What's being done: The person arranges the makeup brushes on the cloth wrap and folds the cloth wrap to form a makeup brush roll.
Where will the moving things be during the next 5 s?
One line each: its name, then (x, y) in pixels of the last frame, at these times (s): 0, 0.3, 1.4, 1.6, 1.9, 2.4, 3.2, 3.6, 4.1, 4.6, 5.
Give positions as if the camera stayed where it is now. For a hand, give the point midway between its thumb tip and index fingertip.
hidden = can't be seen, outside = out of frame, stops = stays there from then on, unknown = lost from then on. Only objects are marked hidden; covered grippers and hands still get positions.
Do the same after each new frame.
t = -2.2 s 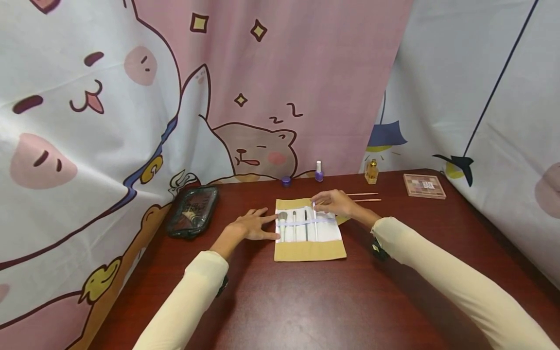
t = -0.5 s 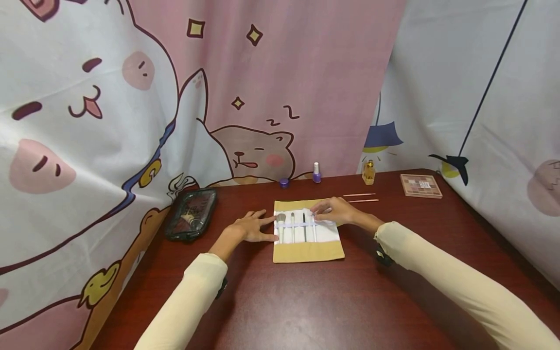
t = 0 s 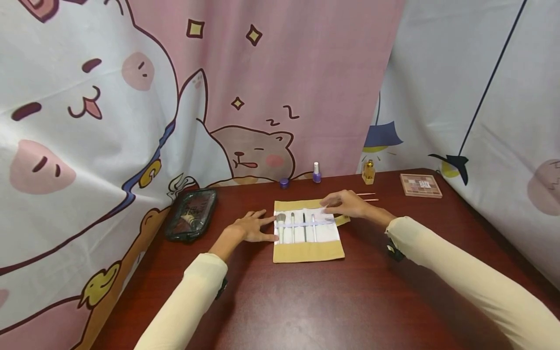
slim pink makeup brush: (367, 200) (367, 200) (367, 200) (361, 200) (361, 200) (361, 202) (345, 194) (336, 191) (326, 201) (320, 206) (320, 208)
right hand: (330, 208) (341, 203) (382, 199) (380, 200) (380, 200) (380, 199) (359, 179) (345, 178) (330, 186) (323, 192) (323, 195)

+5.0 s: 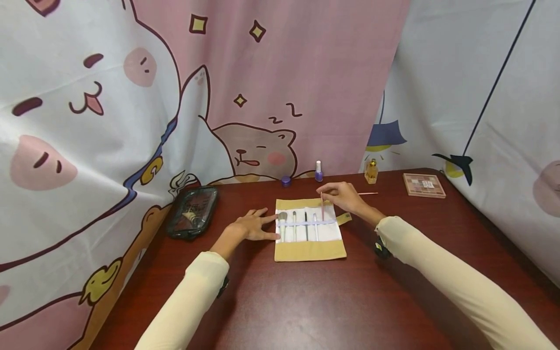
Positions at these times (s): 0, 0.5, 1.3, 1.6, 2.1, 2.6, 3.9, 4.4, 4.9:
slim pink makeup brush: (322, 207) (324, 216) (325, 227) stops
right hand: (326, 194) (327, 201) (328, 215) (328, 217) (330, 217) (339, 206) (383, 192) (380, 195) (378, 196)

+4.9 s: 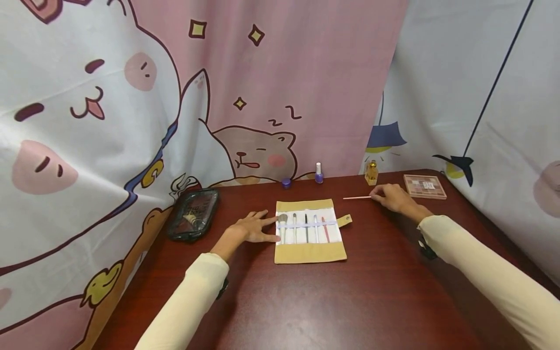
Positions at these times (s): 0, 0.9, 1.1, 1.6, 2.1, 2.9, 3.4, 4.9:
slim pink makeup brush: (359, 197) (353, 196) (348, 191) (339, 192) (334, 202) (331, 220) (332, 228) (334, 229)
right hand: (378, 197) (365, 183) (360, 176) (345, 176) (337, 187) (335, 204) (336, 215) (336, 220)

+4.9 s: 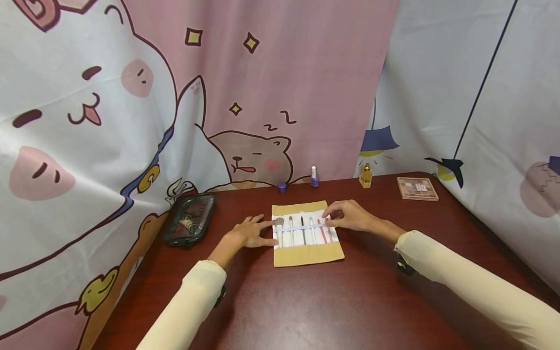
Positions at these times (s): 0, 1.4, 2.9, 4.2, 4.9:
slim pink makeup brush: (322, 231) (311, 218) (310, 228) hidden hidden
slim pink makeup brush: (329, 230) (310, 213) (310, 223) hidden hidden
left hand: (282, 232) (298, 265) (285, 236) (292, 226) (300, 218)
right hand: (332, 222) (345, 235) (338, 229) (332, 226) (314, 226)

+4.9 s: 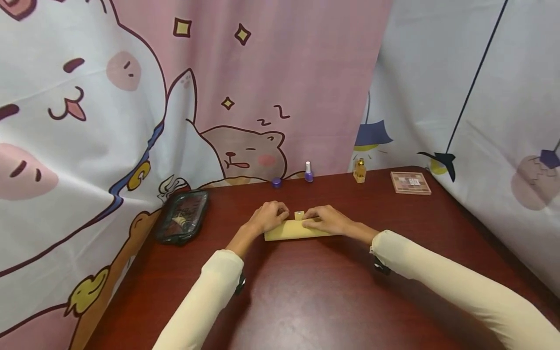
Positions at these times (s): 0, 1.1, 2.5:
left hand: (294, 214) (307, 215) (305, 220)

